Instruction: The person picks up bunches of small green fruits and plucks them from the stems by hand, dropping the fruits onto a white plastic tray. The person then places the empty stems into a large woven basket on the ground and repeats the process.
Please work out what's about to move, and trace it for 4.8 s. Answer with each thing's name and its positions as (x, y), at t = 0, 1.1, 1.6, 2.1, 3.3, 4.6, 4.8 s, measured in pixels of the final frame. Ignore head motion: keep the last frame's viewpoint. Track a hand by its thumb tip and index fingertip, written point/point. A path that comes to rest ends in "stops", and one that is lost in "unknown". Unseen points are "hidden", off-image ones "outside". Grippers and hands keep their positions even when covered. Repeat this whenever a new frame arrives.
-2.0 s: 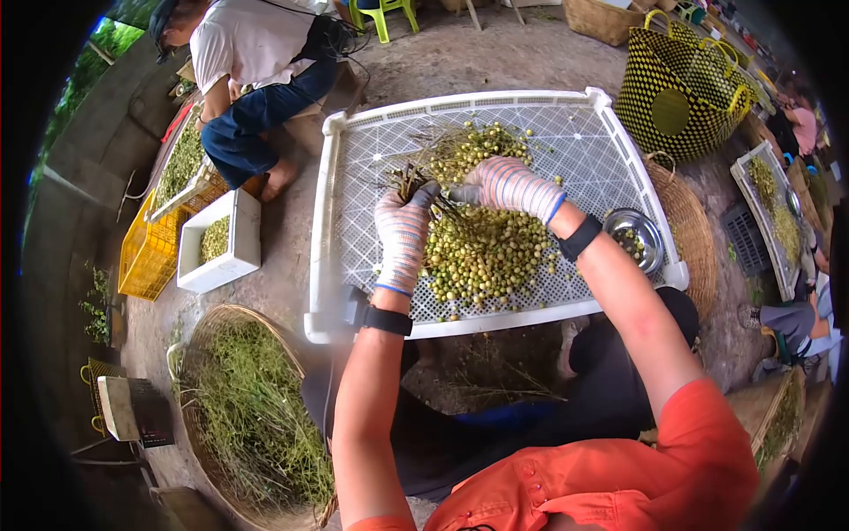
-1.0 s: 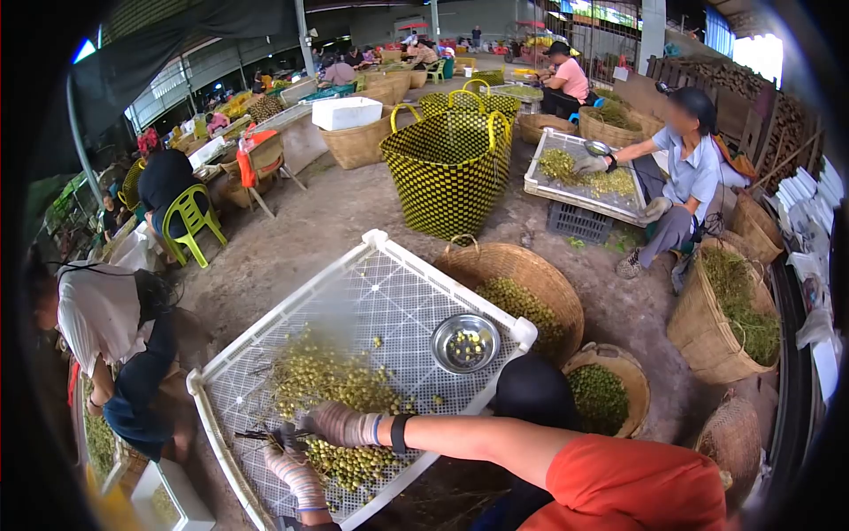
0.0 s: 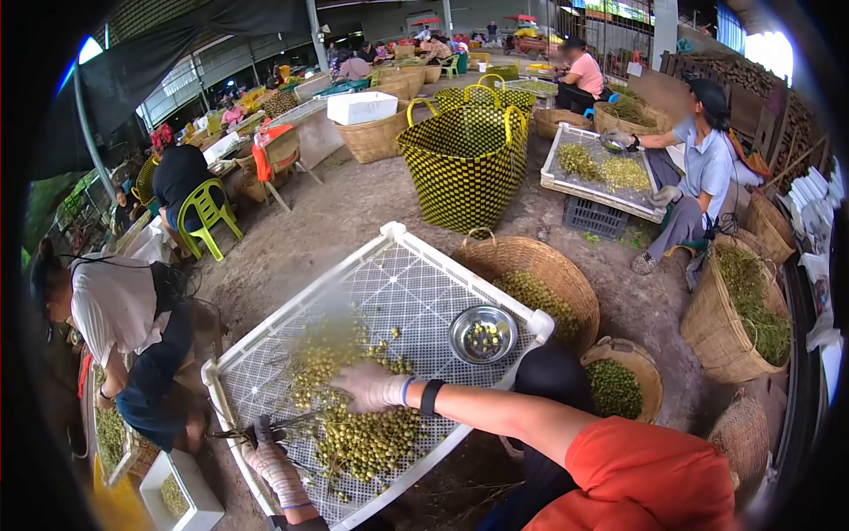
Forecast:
bunch of thin fruit stems: (260, 430) (294, 424) (295, 425) (285, 427) (271, 431) (252, 439) (255, 438)
left hand: (261, 420)/(258, 420) (301, 412)/(300, 416) (294, 414)/(293, 417) (285, 417)/(281, 418) (268, 421)/(264, 418) (237, 429)/(248, 425) (246, 431)/(255, 425)
right hand: (352, 405)/(334, 382) (341, 418)/(344, 415) (346, 419)/(345, 411) (348, 415)/(344, 407) (323, 432)/(328, 424) (323, 419)/(320, 420) (310, 421)/(302, 413)

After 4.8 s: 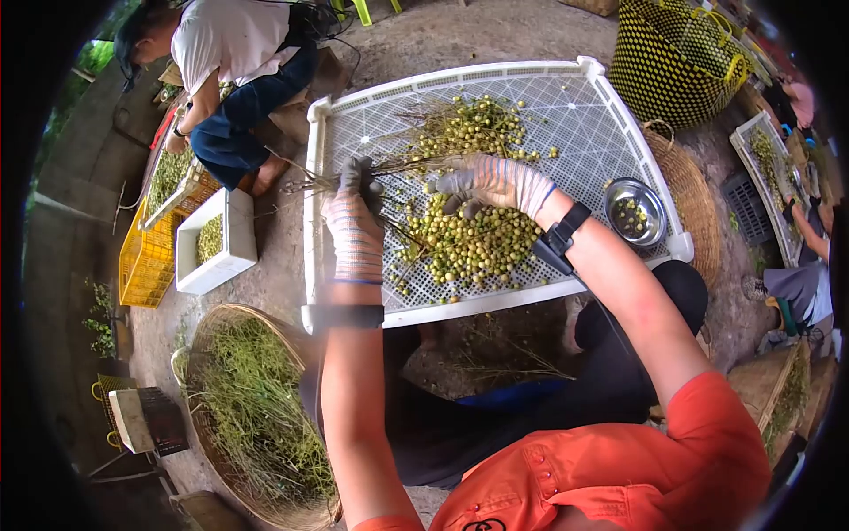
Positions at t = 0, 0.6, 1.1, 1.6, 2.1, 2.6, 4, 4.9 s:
bunch of thin fruit stems: (356, 178) (326, 191) (373, 168) (350, 173) (390, 190) (404, 189) (370, 197) (352, 205)
left hand: (350, 165)/(364, 164) (319, 170)/(327, 185) (392, 158)/(383, 147) (361, 150)/(354, 155) (387, 165)/(401, 174) (414, 174)/(415, 180) (359, 174)/(373, 179) (343, 175)/(353, 181)
right hand: (441, 183)/(427, 174) (432, 253)/(412, 227) (411, 157)/(410, 156) (444, 190)/(450, 184) (442, 191)/(436, 181) (460, 192)/(459, 191) (490, 179)/(470, 167) (466, 192)/(460, 184)

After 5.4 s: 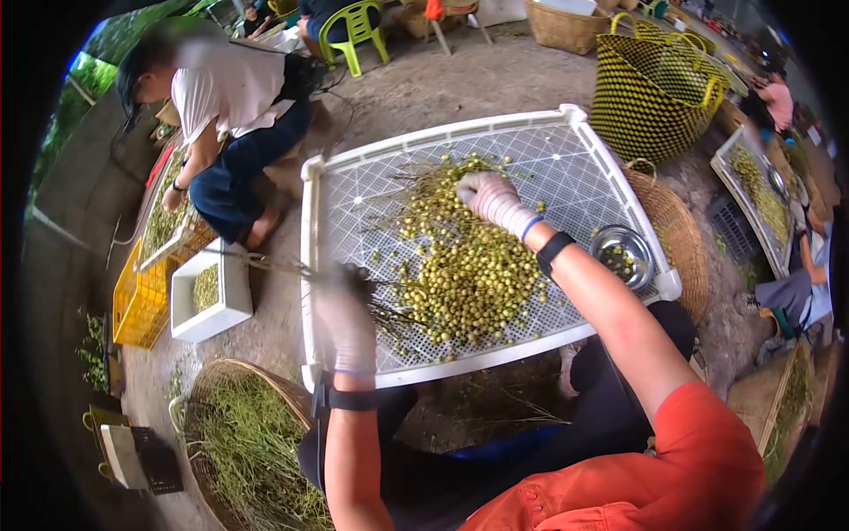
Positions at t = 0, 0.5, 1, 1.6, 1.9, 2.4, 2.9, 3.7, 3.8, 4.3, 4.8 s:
bunch of thin fruit stems: (348, 285) (353, 286) (375, 258) (382, 253) (381, 253) (376, 254) (379, 259) (385, 253) (384, 261) (367, 255) (360, 252)
left hand: (332, 262)/(345, 269) (352, 264)/(372, 275) (375, 234)/(379, 225) (396, 243)/(394, 244) (391, 239)/(390, 248) (395, 250)/(392, 246) (395, 251)/(395, 247) (395, 251)/(390, 249) (404, 239)/(398, 240) (373, 235)/(364, 230) (376, 237)/(372, 243)
right hand: (460, 193)/(463, 194) (401, 231)/(409, 192) (423, 193)/(426, 181) (426, 263)/(421, 253) (443, 263)/(448, 252) (467, 279)/(466, 241) (401, 282)/(392, 273) (453, 265)/(449, 263) (451, 256)/(448, 253) (462, 258)/(452, 246) (467, 265)/(488, 257)

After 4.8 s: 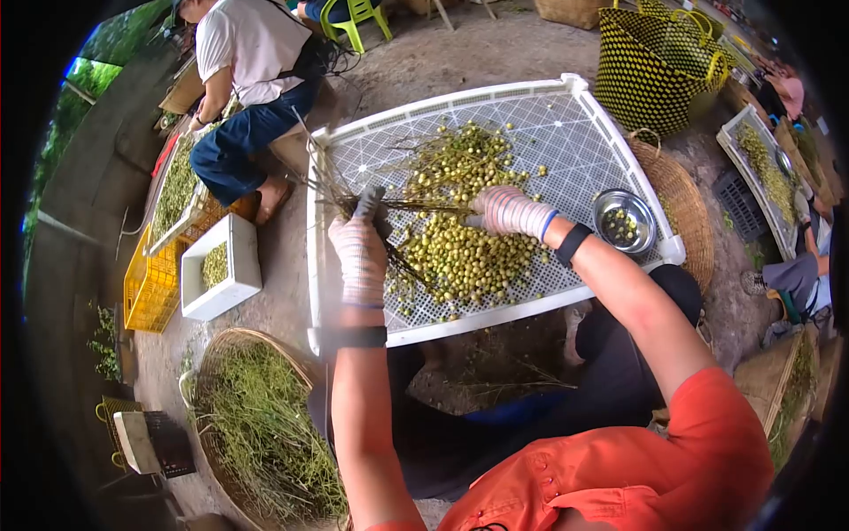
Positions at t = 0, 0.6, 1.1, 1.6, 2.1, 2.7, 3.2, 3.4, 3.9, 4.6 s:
bunch of thin fruit stems: (362, 210) (365, 210) (368, 216) (380, 208) (374, 211) (350, 209) (363, 205) (347, 212) (356, 217) (341, 227)
left hand: (376, 192)/(373, 200) (375, 194)/(370, 193) (384, 202)/(375, 201) (398, 198)/(400, 197) (388, 194)/(388, 193) (361, 193)/(364, 190) (374, 188)/(382, 186) (356, 193)/(361, 193) (370, 199)/(367, 200) (344, 208)/(350, 207)
right hand: (467, 223)/(489, 216) (425, 224)/(425, 212) (438, 223)/(437, 213) (430, 223)/(409, 199) (459, 222)/(464, 214) (448, 229)/(455, 225) (412, 228)/(386, 193) (419, 244)/(425, 250) (440, 229)/(450, 228) (452, 226)/(461, 235)

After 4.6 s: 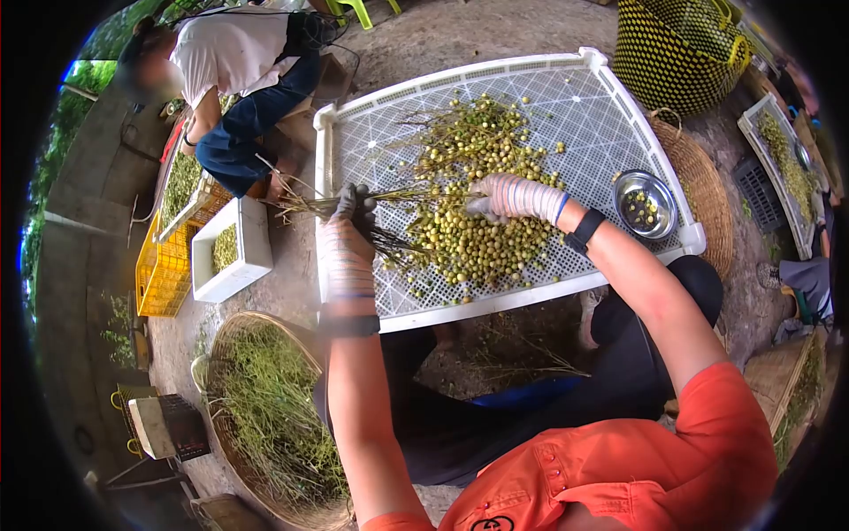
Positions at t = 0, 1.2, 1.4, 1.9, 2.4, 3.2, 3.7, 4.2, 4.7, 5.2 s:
bunch of thin fruit stems: (348, 208) (350, 216) (326, 225) (539, 323) hidden hidden hidden hidden hidden hidden
left hand: (350, 189)/(356, 187) (354, 195)/(360, 190) (328, 199)/(335, 196) (531, 344)/(537, 329) (521, 354)/(525, 330) (448, 180)/(450, 176) (469, 162)/(466, 166) (474, 172)/(476, 173) (472, 171)/(475, 167) (460, 174)/(466, 173)
right hand: (465, 206)/(475, 215) (432, 223)/(438, 239) (449, 231)/(470, 239) (521, 181)/(532, 167) (517, 174)/(521, 174) (527, 177)/(529, 175) (498, 209)/(507, 195) (471, 202)/(463, 187) (496, 188)/(499, 178) (509, 185)/(507, 170)

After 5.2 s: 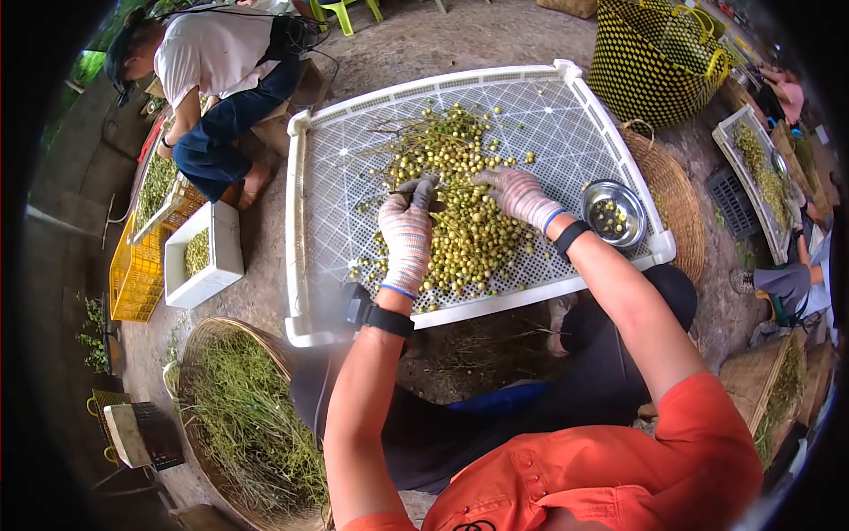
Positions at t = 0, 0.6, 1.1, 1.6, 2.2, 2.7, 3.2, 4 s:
bunch of thin fruit stems: (427, 196) (381, 188) (336, 209) (371, 203) (340, 199) (340, 203) (337, 205) (364, 200)
left hand: (427, 182)/(433, 181) (383, 175)/(391, 174) (329, 196)/(344, 204) (381, 194)/(376, 203) (327, 176)/(344, 179) (337, 183)/(349, 188) (332, 185)/(344, 191) (375, 193)/(378, 191)
right hand: (477, 194)/(476, 179) (464, 213)/(461, 211) (433, 198)/(446, 167) (396, 201)/(406, 192) (458, 218)/(463, 210) (462, 198)/(474, 192) (494, 192)/(498, 183) (386, 213)/(392, 215)

